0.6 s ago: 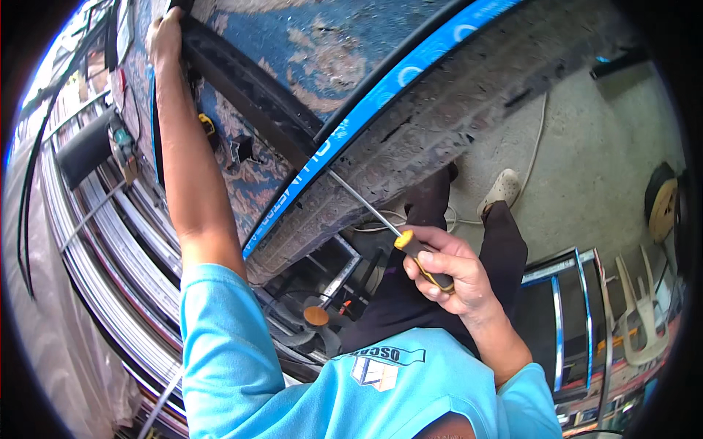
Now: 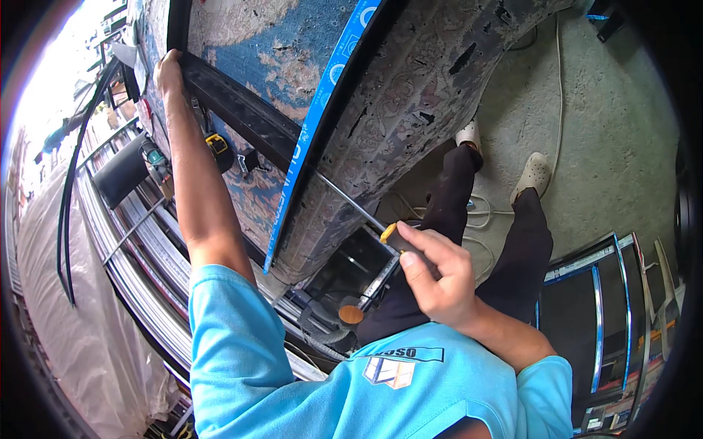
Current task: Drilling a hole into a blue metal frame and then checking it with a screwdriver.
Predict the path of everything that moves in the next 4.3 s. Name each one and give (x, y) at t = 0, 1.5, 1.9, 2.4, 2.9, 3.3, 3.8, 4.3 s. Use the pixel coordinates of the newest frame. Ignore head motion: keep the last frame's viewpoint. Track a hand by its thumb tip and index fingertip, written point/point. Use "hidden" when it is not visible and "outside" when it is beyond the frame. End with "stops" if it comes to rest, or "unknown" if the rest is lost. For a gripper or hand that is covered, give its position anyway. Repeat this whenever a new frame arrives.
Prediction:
screwdriver with black and yellow handle: (388, 233) (408, 231) (461, 275) (329, 360) (206, 252) (186, 96) outside hidden
right hand: (413, 250)/(408, 219) (428, 253)/(419, 220) (472, 306)/(476, 262) (385, 413)/(338, 375) (228, 306)/(192, 234) (205, 155)/(181, 60) outside unknown

